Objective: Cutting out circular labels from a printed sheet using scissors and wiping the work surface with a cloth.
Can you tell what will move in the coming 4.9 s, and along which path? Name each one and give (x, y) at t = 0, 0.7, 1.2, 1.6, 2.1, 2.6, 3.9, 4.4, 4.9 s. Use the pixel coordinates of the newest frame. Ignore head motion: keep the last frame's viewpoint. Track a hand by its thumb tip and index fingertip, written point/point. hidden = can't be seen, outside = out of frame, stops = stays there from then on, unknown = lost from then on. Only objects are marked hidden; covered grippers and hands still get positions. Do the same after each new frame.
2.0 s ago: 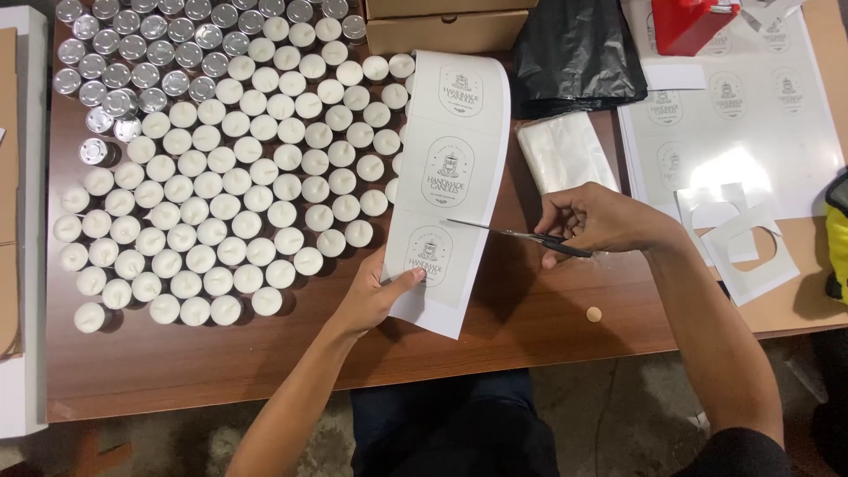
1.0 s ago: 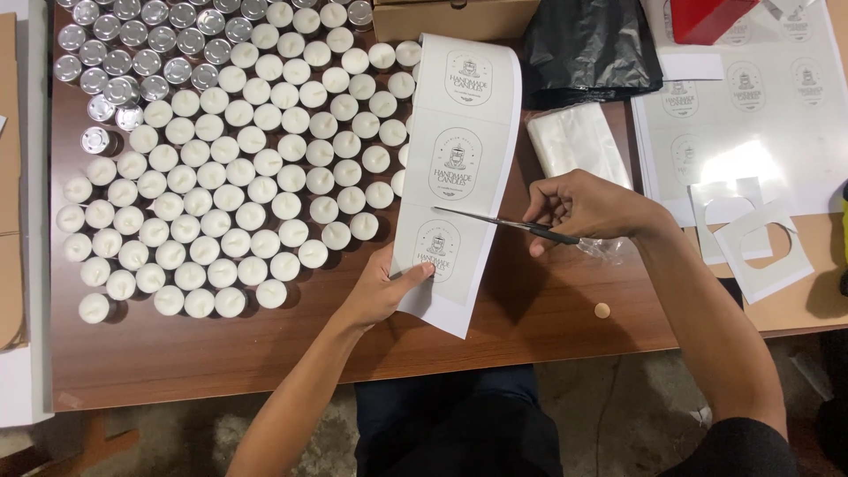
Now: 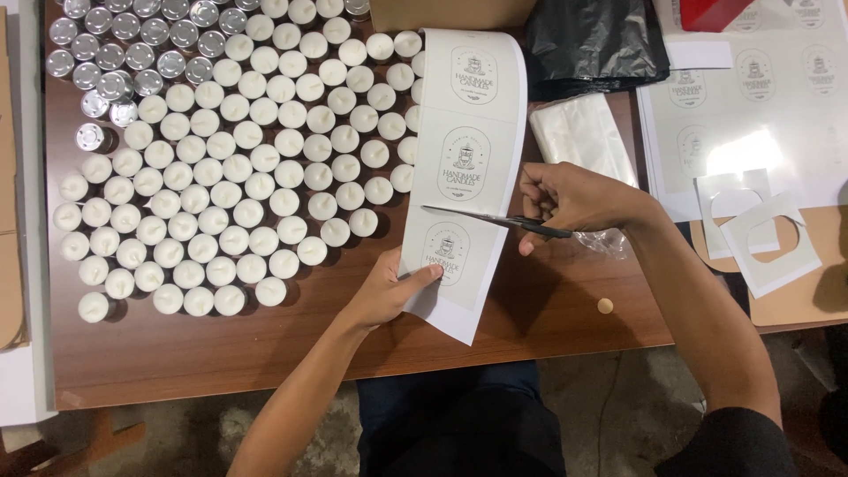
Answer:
black-handled scissors: (501, 220) (493, 220) (494, 222) (515, 228) (561, 268) (551, 277) (551, 277) (551, 277) (557, 283)
long strip of printed labels: (470, 122) (473, 120) (475, 120) (473, 121) (466, 139) (466, 139) (690, 109) (657, 124) (655, 125)
single square printed label: (445, 262) (449, 266) (453, 270) (455, 275) (454, 271) (449, 267) (443, 257) (442, 255) (426, 241)
left hand: (443, 266)/(449, 269) (445, 270)/(454, 273) (447, 273)/(456, 275) (449, 277)/(452, 284) (448, 277)/(457, 279) (448, 272)/(449, 277) (436, 264)/(448, 249) (434, 261)/(446, 243) (433, 246)/(436, 242)
right hand: (523, 253)/(534, 208) (512, 255)/(521, 197) (512, 254)/(516, 200) (522, 270)/(532, 218) (583, 299)/(589, 277) (545, 261)/(554, 247) (733, 109)/(756, 66) (696, 129)/(721, 99) (565, 299)/(575, 284)

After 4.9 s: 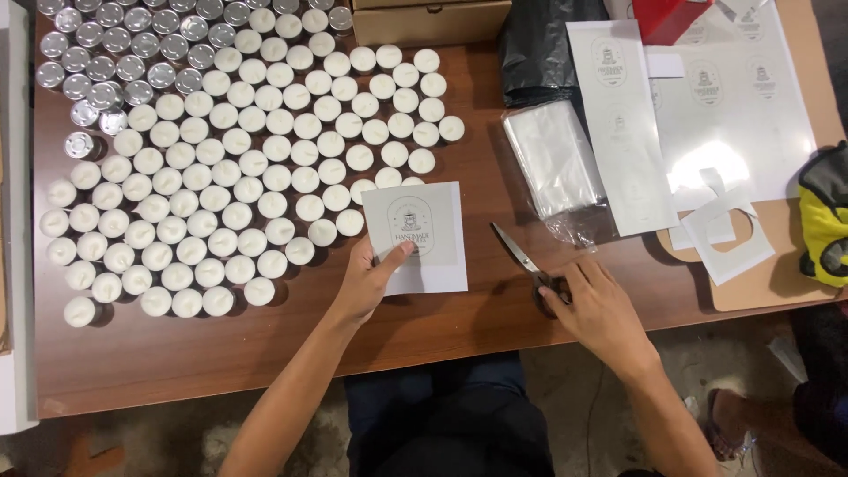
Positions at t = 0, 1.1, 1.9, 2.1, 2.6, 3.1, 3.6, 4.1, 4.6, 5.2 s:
black-handled scissors: (537, 273) (544, 268) (460, 291) (460, 284) (459, 278) (460, 276) (460, 272) (461, 274) stops
single square printed label: (413, 235) (400, 197) (405, 208) (404, 207) (406, 209) (408, 213) (413, 216) (416, 217) (414, 222) (413, 227)
left hand: (420, 238)/(423, 236) (411, 206)/(399, 186) (413, 223)/(408, 197) (414, 220)/(411, 200) (419, 222)/(412, 202) (426, 228)/(416, 207) (427, 230)/(422, 212) (427, 223)/(429, 210) (432, 230)/(425, 215) (429, 241)/(425, 222)
right hand: (546, 293)/(555, 278) (522, 314)/(529, 271) (454, 328)/(475, 305) (455, 324)/(478, 306) (454, 317)/(477, 298) (453, 315)/(474, 298) (452, 310)/(473, 293) (451, 307)/(471, 291) stops

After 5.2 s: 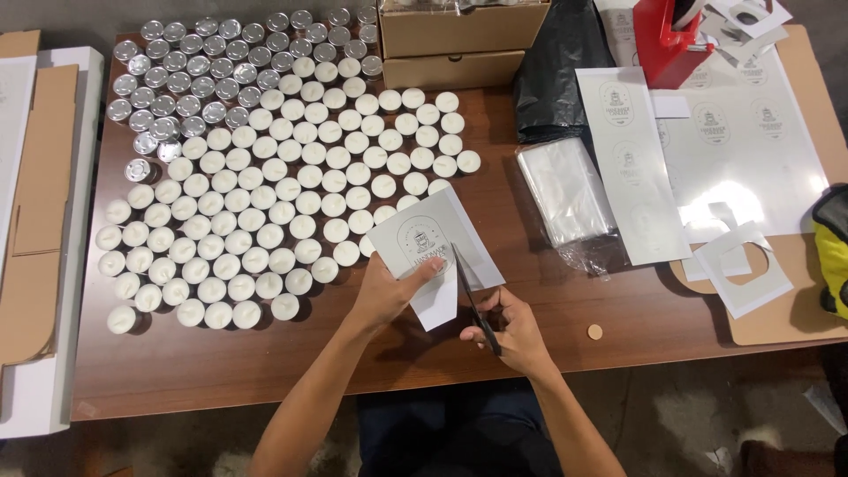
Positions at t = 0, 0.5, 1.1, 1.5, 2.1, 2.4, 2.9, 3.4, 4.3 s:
black-handled scissors: (470, 299) (470, 301) (468, 300) (470, 298) (472, 298) (468, 296) (472, 321) (479, 308) (468, 310)
single square printed label: (429, 249) (428, 251) (426, 255) (431, 260) (436, 260) (433, 260) (409, 248) (428, 266) (431, 269)
left hand: (444, 262)/(440, 245) (444, 262)/(438, 244) (446, 264)/(434, 246) (450, 271)/(446, 250) (456, 270)/(454, 251) (443, 259)/(438, 248) (415, 237)/(413, 224) (441, 259)/(438, 246) (441, 259)/(440, 245)
right hand: (460, 333)/(478, 313) (458, 336)/(477, 315) (456, 334)/(475, 315) (455, 330)/(475, 311) (456, 328)/(476, 315) (455, 328)/(475, 314) (468, 357)/(494, 339) (470, 342)/(498, 329) (456, 343)/(476, 336)

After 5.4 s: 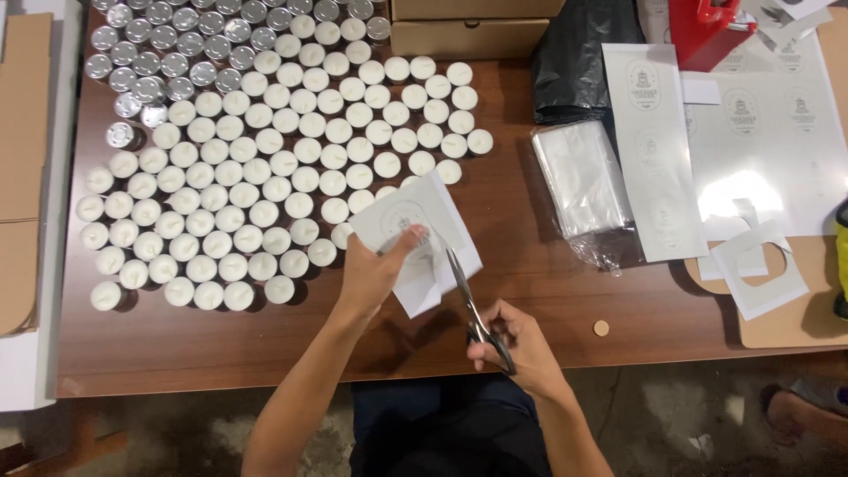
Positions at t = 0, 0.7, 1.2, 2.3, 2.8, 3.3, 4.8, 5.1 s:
black-handled scissors: (473, 310) (480, 298) (470, 299) (475, 291) (475, 294) (473, 295) (472, 289) (471, 288)
single square printed label: (409, 238) (431, 252) (427, 259) (437, 265) (443, 268) stops
left hand: (427, 230)/(416, 218) (446, 242)/(441, 226) (436, 251)/(438, 229) (447, 265)/(452, 238) (450, 266)/(458, 246) (456, 256)/(457, 250) stops
right hand: (464, 351)/(479, 335) (473, 337)/(490, 318) (460, 337)/(486, 326) (453, 326)/(463, 290) (460, 333)/(477, 308) (457, 330)/(479, 310) stops

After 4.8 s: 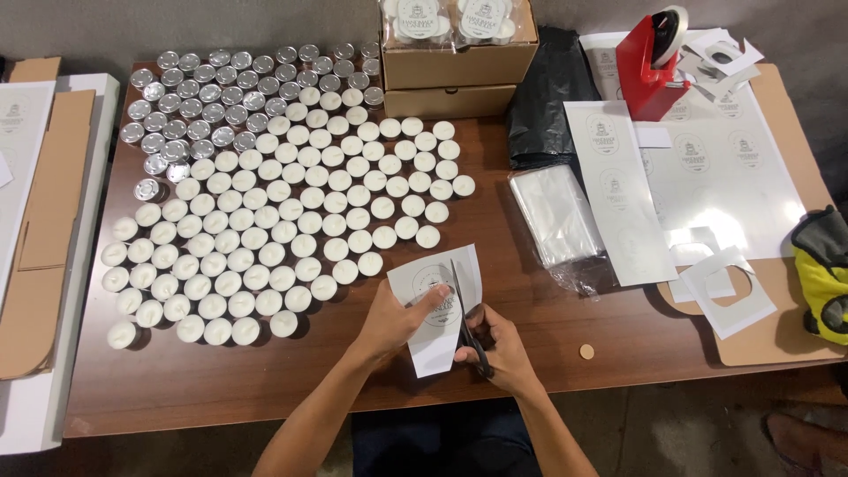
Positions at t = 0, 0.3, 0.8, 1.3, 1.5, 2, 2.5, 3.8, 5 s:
black-handled scissors: (464, 318) (463, 317) (462, 320) (462, 321) (462, 322) (465, 322) (468, 316) (488, 284) (468, 275)
single square printed label: (432, 302) (431, 302) (430, 308) (426, 311) (425, 313) (424, 315) (426, 314) (438, 257) (418, 241)
left hand: (449, 289)/(449, 284) (446, 289)/(447, 282) (447, 295)/(446, 288) (445, 293)/(439, 303) (444, 295)/(438, 305) (446, 298)/(438, 307) (449, 303)/(439, 313) (348, 220)/(410, 234) (447, 251)/(445, 250)
right hand: (456, 355)/(475, 336) (456, 355)/(477, 338) (455, 357)/(476, 340) (453, 356)/(470, 337) (451, 361)/(469, 337) (456, 362)/(472, 333) (462, 358)/(478, 327) (471, 325)/(488, 297) (449, 311)/(469, 292)

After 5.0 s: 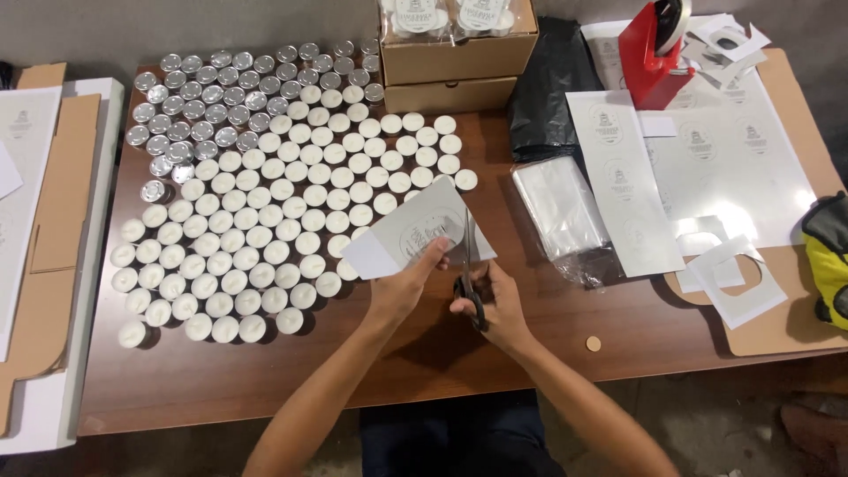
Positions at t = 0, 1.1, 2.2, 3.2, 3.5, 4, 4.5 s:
black-handled scissors: (468, 269) (457, 267) (458, 270) (457, 271) (455, 272) (456, 274) (449, 276)
single square printed label: (416, 236) (407, 237) (404, 242) (402, 243) (401, 243) stops
left hand: (445, 245)/(444, 244) (447, 240)/(430, 237) (433, 251)/(424, 231) (439, 257)/(432, 239) (433, 260)/(431, 243) (431, 261)/(430, 243) (429, 242)/(422, 224)

